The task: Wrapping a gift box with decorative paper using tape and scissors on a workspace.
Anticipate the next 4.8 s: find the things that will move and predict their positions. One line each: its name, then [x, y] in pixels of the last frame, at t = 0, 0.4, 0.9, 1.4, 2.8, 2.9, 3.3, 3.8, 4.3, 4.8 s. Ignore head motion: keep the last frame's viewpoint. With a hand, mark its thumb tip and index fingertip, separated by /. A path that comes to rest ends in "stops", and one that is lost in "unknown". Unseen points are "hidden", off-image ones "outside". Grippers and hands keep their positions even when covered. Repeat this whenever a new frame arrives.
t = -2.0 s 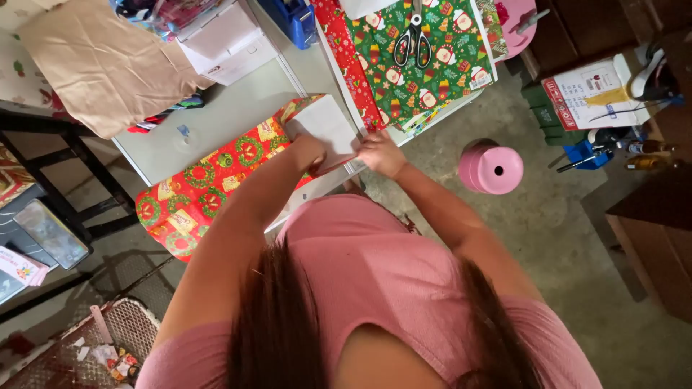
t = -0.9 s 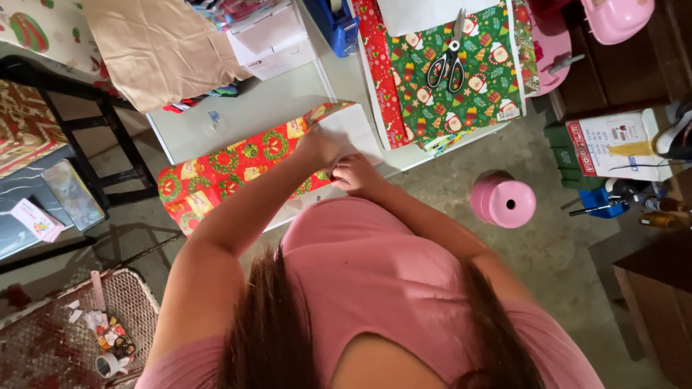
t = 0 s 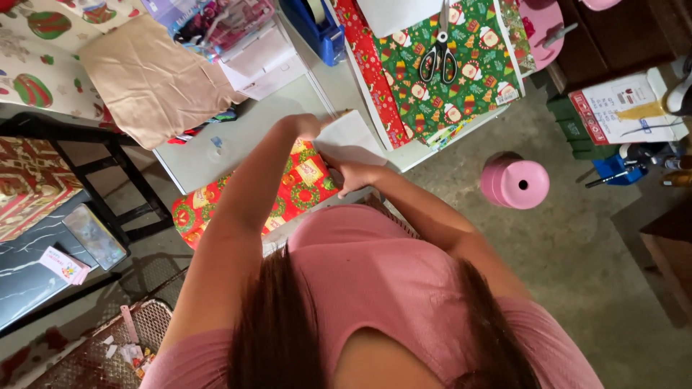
box in red wreath wrapping paper: [270, 186] [262, 194] [248, 186] [245, 194] [247, 190] [247, 191] [247, 195] [245, 203] stops
left hand: [309, 133]/[309, 135] [318, 143]/[320, 143] [322, 140]/[319, 138] [329, 135]/[318, 139] [339, 171]/[335, 171] [341, 171]/[337, 169] [342, 175]/[336, 173] [308, 140]/[305, 139] [318, 151]/[279, 125] [313, 145]/[308, 143]
right hand: [335, 202]/[315, 161] [337, 204]/[312, 150] [324, 160]/[324, 165] [340, 137]/[335, 126] [335, 169]/[332, 171] [331, 153]/[326, 153] [310, 147]/[310, 142] [338, 179]/[311, 155] [332, 164]/[324, 167] [337, 186]/[327, 174]

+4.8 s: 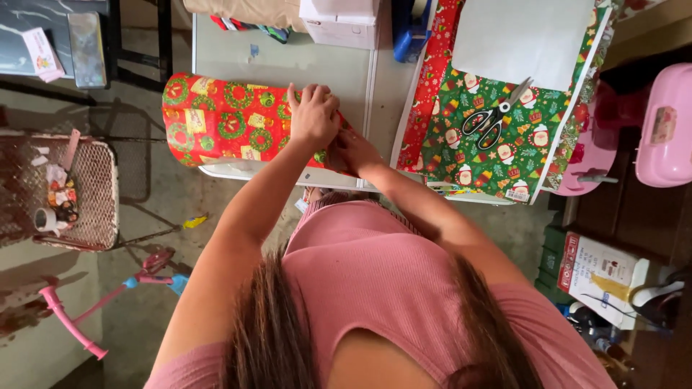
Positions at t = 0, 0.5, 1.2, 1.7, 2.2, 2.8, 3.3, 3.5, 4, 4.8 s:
left hand: [336, 114]/[333, 109] [336, 154]/[332, 133] [343, 157]/[339, 144] [325, 171]/[338, 139] [336, 183]/[338, 149] [340, 163]/[341, 146] [343, 160]/[337, 147] [341, 158]/[335, 148] [337, 172]/[335, 153] [332, 171]/[334, 161]
right hand: [332, 164]/[330, 147] [332, 164]/[332, 157] [341, 106]/[342, 109] [353, 157]/[353, 147] [383, 175]/[390, 172] [339, 112]/[341, 114] [359, 135]/[365, 136] [375, 146]/[377, 151] [377, 164]/[377, 158] [350, 158]/[354, 158]

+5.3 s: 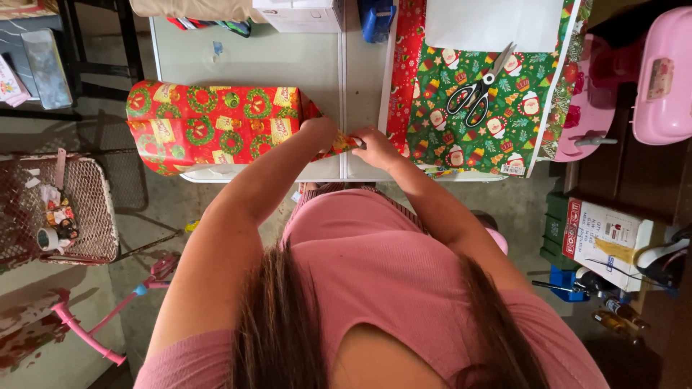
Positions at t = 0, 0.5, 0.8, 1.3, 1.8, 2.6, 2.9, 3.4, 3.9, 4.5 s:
left hand: [317, 148]/[322, 140] [321, 153]/[321, 146] [346, 185]/[329, 169] [350, 173]/[337, 145] [309, 99]/[301, 66] [304, 181]/[306, 175] [314, 184]/[318, 176] [323, 193]/[322, 192] [327, 190]/[317, 177] [313, 190]/[306, 192]
right hand: [349, 154]/[346, 136] [352, 153]/[346, 136] [353, 144]/[357, 154] [339, 152]/[341, 151] [318, 148]/[312, 151] [317, 139]/[308, 142] [312, 142]/[303, 140] [303, 153]/[298, 147] [306, 154]/[302, 150] [310, 164]/[311, 159]

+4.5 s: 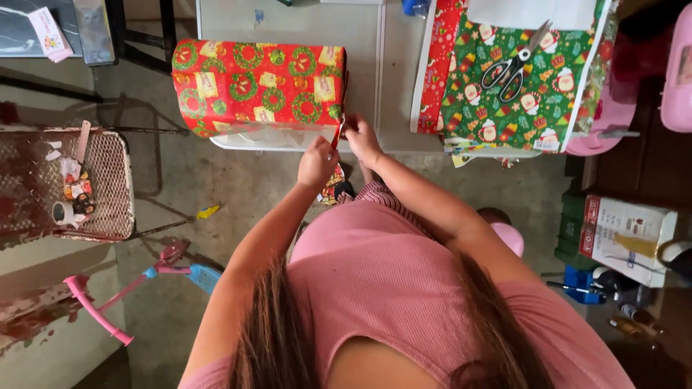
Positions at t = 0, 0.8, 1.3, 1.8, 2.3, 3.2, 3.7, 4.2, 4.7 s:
box in red wreath wrapping paper: [259, 86] [251, 95] [252, 94] [255, 90] [255, 86] [244, 87] [246, 90] [252, 89] [253, 83]
left hand: [338, 152]/[331, 154] [321, 152]/[312, 154] [323, 151]/[315, 153] [327, 129]/[335, 120] [338, 135]/[331, 131] [333, 137]/[327, 132] [335, 129]/[326, 127] [338, 123]/[333, 122] [335, 119]/[332, 117]
right hand: [339, 122]/[338, 119] [327, 122]/[329, 128] [312, 133]/[331, 120] [323, 139]/[326, 132] [332, 103]/[334, 83] [336, 152]/[338, 148] [344, 116]/[341, 118] [331, 117]/[331, 113] [327, 107]/[328, 105]

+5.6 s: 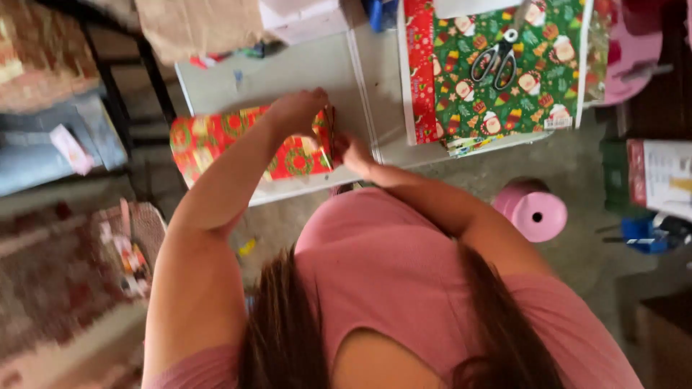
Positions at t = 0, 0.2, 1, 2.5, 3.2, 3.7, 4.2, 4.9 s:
piece of clear tape: hidden hidden hidden [356, 75] [356, 150] [361, 153] [354, 142] [351, 128]
left hand: [315, 146]/[328, 104] [316, 148]/[330, 114] [335, 155]/[323, 147] [333, 156]/[321, 152] [341, 137]/[339, 137] [329, 143]/[359, 129] [336, 140]/[339, 143] [335, 127]/[329, 126]
right hand: [336, 139]/[332, 142] [321, 148]/[325, 159] [313, 166]/[319, 158] [357, 68]/[355, 80] [366, 146]/[363, 162] [366, 143]/[372, 163] [366, 141]/[369, 156] [355, 125]/[362, 124]

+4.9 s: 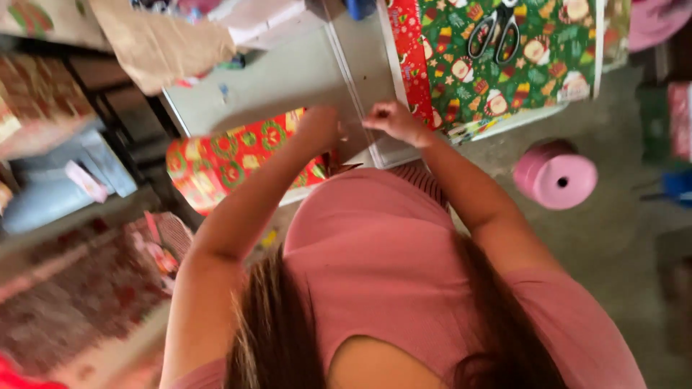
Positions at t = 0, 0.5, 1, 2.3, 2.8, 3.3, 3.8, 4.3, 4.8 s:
box in red wreath wrapping paper: [247, 159] [247, 159] [247, 159] [247, 173] stops
piece of clear tape: [355, 129] [348, 164] [359, 161] [317, 152] [315, 154] hidden hidden hidden hidden
left hand: [338, 131]/[332, 130] [338, 186]/[333, 190] [354, 176]/[349, 173] [324, 162]/[326, 173] [322, 166]/[323, 176] [321, 167]/[323, 178] [321, 172]/[322, 177] [321, 175]/[322, 178] [320, 196]/[294, 197]
right hand: [359, 126]/[366, 123] [355, 152]/[357, 150] [371, 152]/[376, 147] [315, 139]/[315, 134] [313, 140]/[310, 139] [310, 124]/[316, 120] [316, 171]/[318, 168] [322, 166]/[325, 167] [319, 165]/[324, 165]

